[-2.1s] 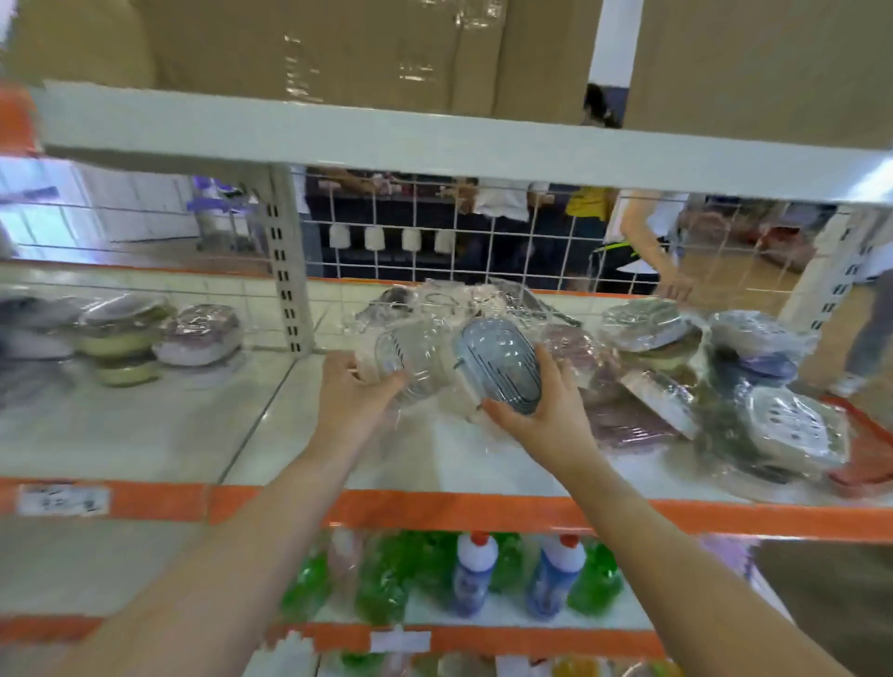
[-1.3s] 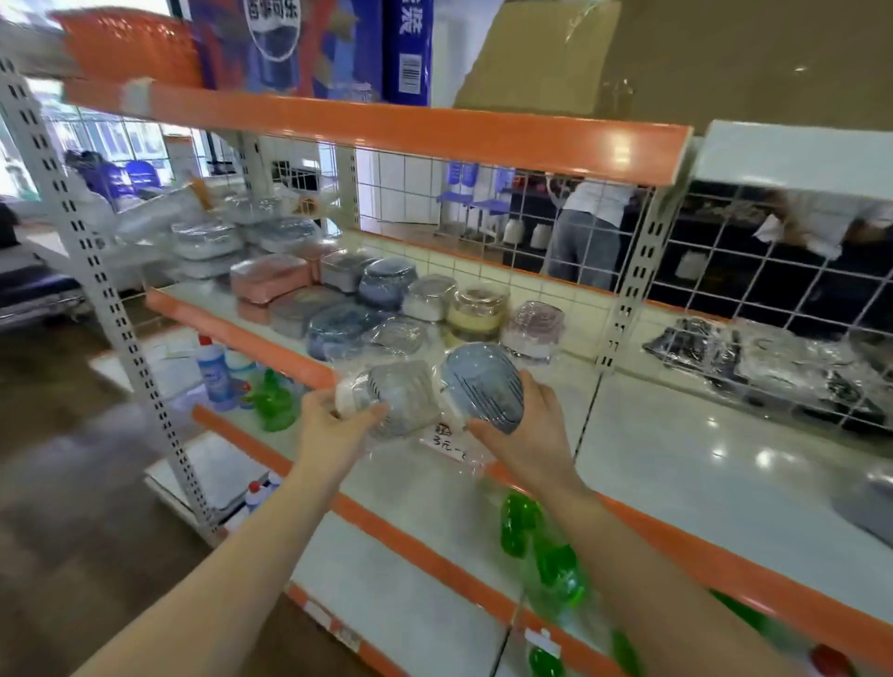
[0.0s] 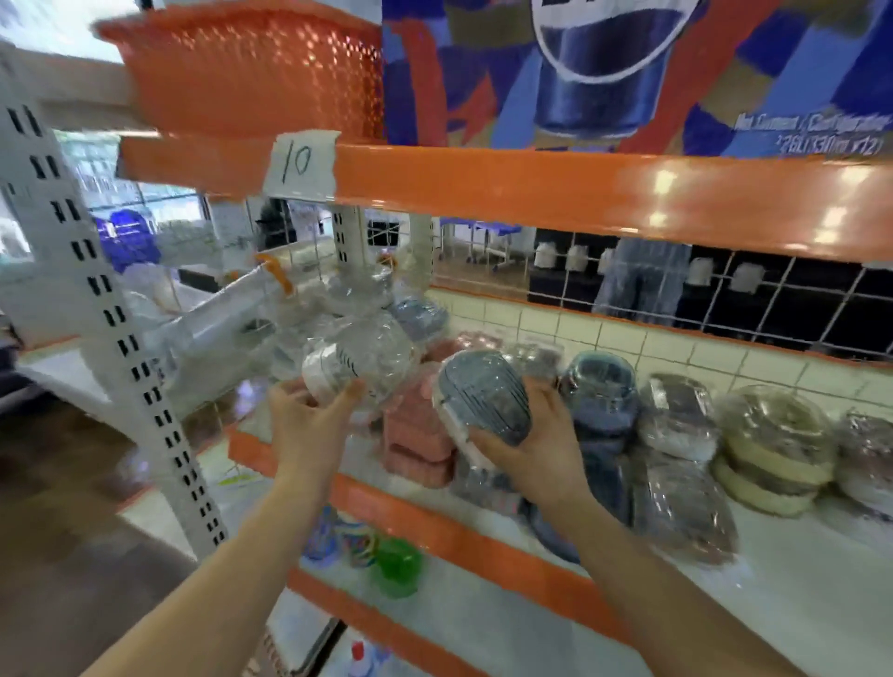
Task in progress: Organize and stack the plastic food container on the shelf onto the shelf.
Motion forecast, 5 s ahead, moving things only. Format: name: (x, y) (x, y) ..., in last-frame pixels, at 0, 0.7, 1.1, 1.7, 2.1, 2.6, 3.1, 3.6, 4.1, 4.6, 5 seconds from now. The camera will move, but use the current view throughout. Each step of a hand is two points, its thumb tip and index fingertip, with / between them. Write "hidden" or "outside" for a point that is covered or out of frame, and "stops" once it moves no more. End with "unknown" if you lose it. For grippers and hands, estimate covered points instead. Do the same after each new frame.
white container with clear grey-green lid: (360, 359) (293, 348) (282, 326) (272, 307) (287, 313) (292, 323) (304, 327) (313, 317) (319, 317) (311, 319) (311, 319)
white container with blue ribbed lid: (481, 398) (417, 389) (388, 372) (358, 376) (360, 385) (363, 386) stops
left hand: (361, 376)/(314, 377) (285, 367)/(247, 358) (275, 338)/(241, 332) (252, 309)/(239, 316) (269, 325)/(236, 312) (275, 331)/(246, 312) (286, 347)/(271, 293) (303, 335)/(302, 302) (303, 332)/(308, 301) (322, 347)/(335, 317) (409, 413)/(428, 395)
right hand: (468, 430)/(512, 372) (392, 408)/(434, 366) (363, 384)/(389, 355) (318, 390)/(355, 364) (346, 407)/(359, 381) (344, 400)/(357, 374) (351, 400)/(368, 375) (354, 397)/(388, 365) (354, 397)/(387, 367) (392, 404)/(414, 377) (502, 489)/(529, 457)

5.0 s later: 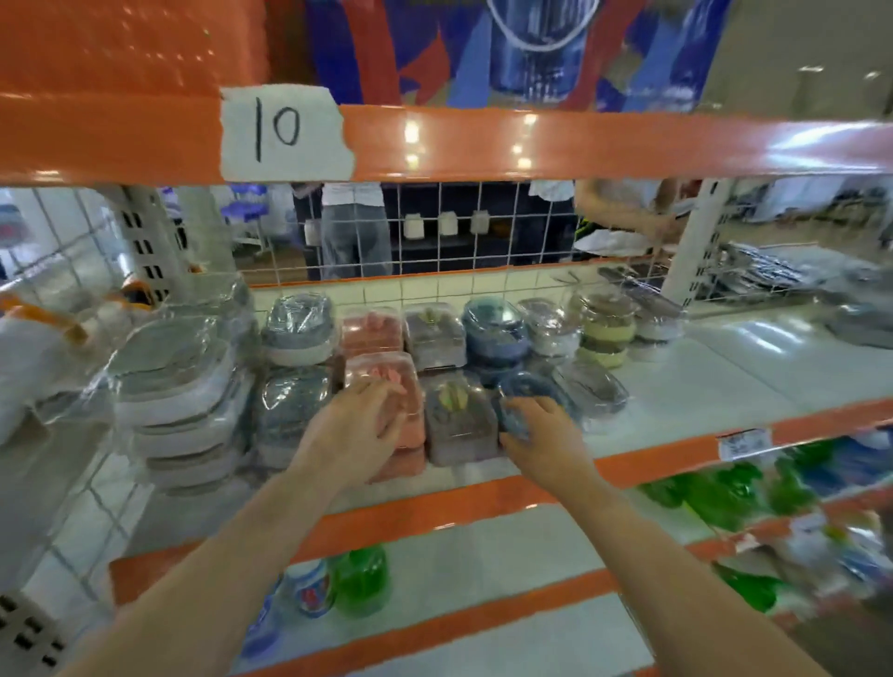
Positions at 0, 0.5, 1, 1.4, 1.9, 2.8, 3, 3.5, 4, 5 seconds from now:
left hand: (400, 409)/(402, 386) (548, 407)/(546, 397) (534, 420)/(518, 407) (524, 415)/(514, 400) (527, 414)/(516, 395) (540, 410)/(526, 384) (563, 404)/(549, 386) (706, 402)/(694, 390) (860, 378)/(849, 371) outside
right hand: (501, 434)/(502, 399) (633, 416)/(627, 386) (608, 410)/(625, 391) (586, 401)/(611, 387) (576, 405)/(606, 391) (583, 411)/(606, 382) (610, 405)/(620, 376) (752, 401)/(751, 385) outside outside

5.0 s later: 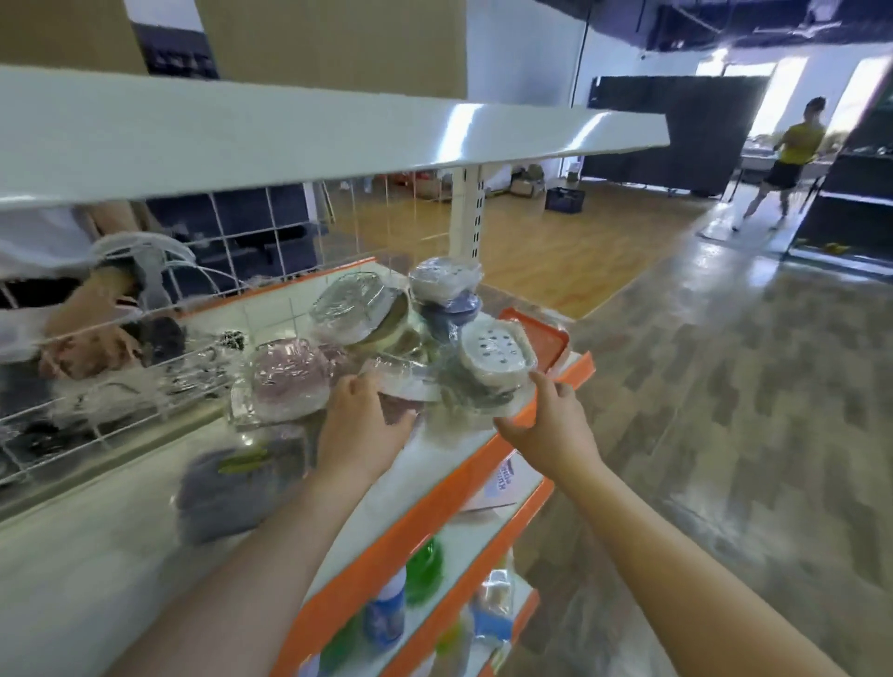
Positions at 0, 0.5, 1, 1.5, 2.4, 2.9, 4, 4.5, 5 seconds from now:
white container with clear grey-green lid: (352, 304) (352, 304) (357, 303) (360, 298) (451, 429) (269, 600) hidden hidden hidden
white perforated-base container with clear lid: (495, 352) (494, 342) (486, 338) (489, 326) (534, 433) (428, 530) hidden hidden hidden
left hand: (410, 407)/(375, 366) (384, 343)/(345, 327) (370, 304)/(293, 292) (380, 302)/(320, 301) (493, 458)/(409, 444) (335, 645)/(151, 654) unknown
right hand: (495, 414)/(533, 363) (465, 358)/(514, 319) (462, 350)/(510, 315) (476, 338)/(504, 311) (546, 422)/(515, 439) (458, 549)/(467, 536) unknown

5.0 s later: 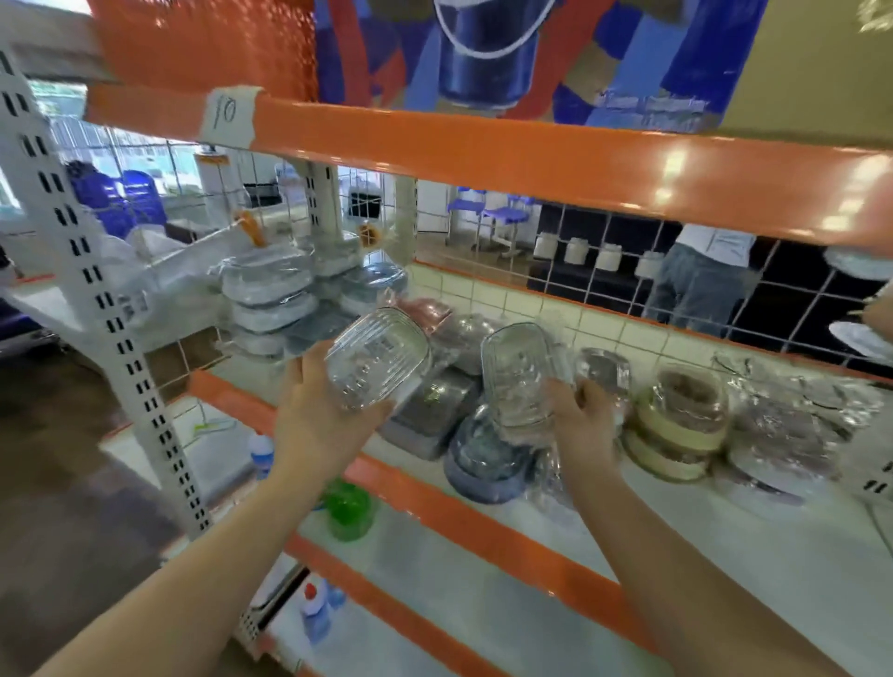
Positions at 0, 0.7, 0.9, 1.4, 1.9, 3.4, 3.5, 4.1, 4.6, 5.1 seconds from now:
white container with clear grey-green lid: (377, 359) (289, 288) (296, 296) (313, 294) (319, 231) (345, 229) (344, 225) (332, 226) stops
white perforated-base container with clear lid: (522, 380) (397, 306) (397, 312) (406, 316) (400, 302) (397, 291) (394, 292) (364, 300) (285, 237) (265, 252)
left hand: (391, 398)/(333, 337) (257, 301)/(239, 257) (260, 316)/(248, 270) (282, 312)/(274, 274) (301, 247)/(276, 218) (331, 219)/(321, 193) (335, 209)/(334, 189) (351, 244)/(357, 241) (231, 207)/(225, 203) (229, 226)/(208, 224)
right hand: (550, 378)/(554, 393) (401, 296)/(393, 299) (393, 301)/(392, 299) (403, 297)/(403, 307) (401, 284)/(401, 293) (402, 270)/(397, 278) (398, 271)/(396, 277) (367, 276)/(384, 282) (360, 295)/(367, 285) (335, 327)/(355, 285)

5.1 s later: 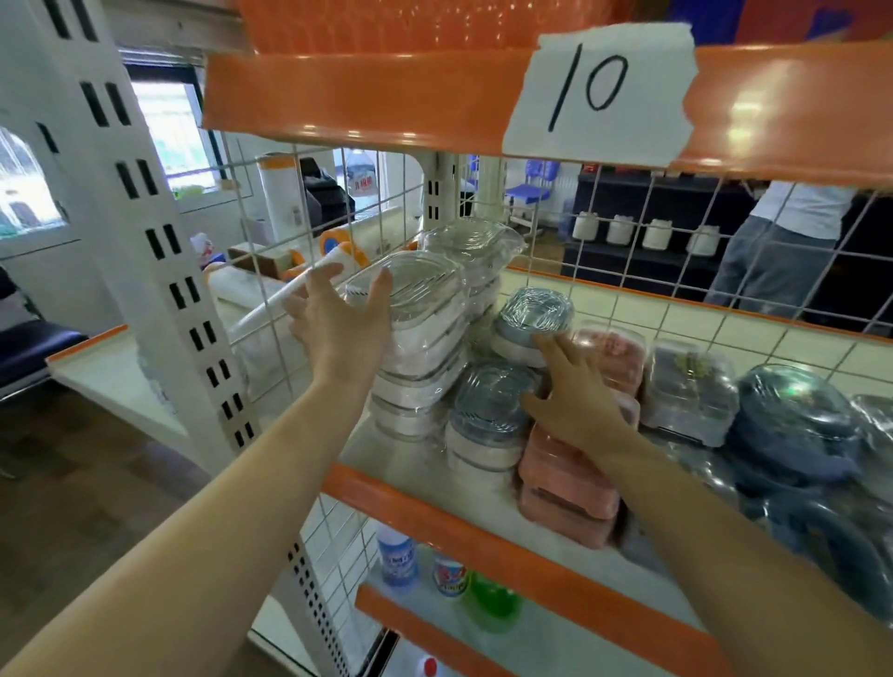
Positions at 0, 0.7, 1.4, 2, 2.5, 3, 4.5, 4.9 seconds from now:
white perforated-base container with clear lid: (407, 293) (418, 284) (436, 283) stops
left hand: (383, 268)/(342, 263) (435, 295)/(394, 260) (525, 303)/(531, 277) (865, 537)/(854, 517) outside unknown
right hand: (521, 394)/(533, 329) (519, 394)/(529, 334) (596, 402)/(598, 362) outside unknown

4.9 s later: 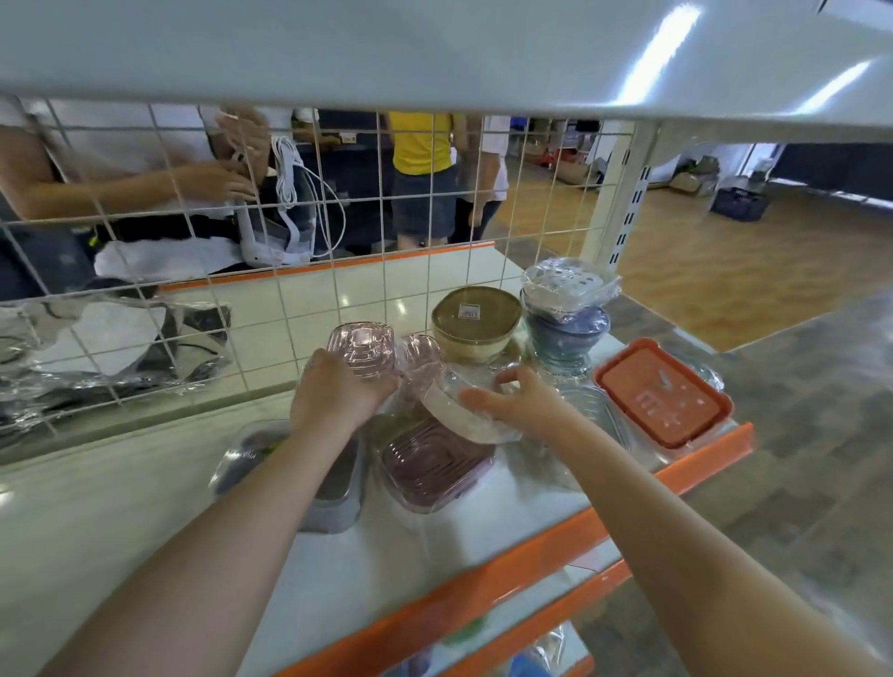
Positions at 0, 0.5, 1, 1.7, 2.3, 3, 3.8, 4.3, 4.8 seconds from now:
white container with mauve ribbed lid: (363, 352) (320, 370) (291, 418) (274, 426) (193, 490) hidden hidden hidden hidden
white container with transparent ribbed lid: (467, 405) (440, 438) (423, 443) (421, 451) (350, 510) outside hidden hidden hidden
left hand: (396, 371)/(336, 364) (339, 377)/(288, 391) (312, 443)/(259, 421) (311, 459)/(253, 420) (236, 549)/(145, 479) outside unknown
right hand: (454, 392)/(492, 379) (447, 465)/(436, 382) (392, 446)/(460, 379) (391, 478)/(482, 436) (338, 564)/(433, 460) outside unknown

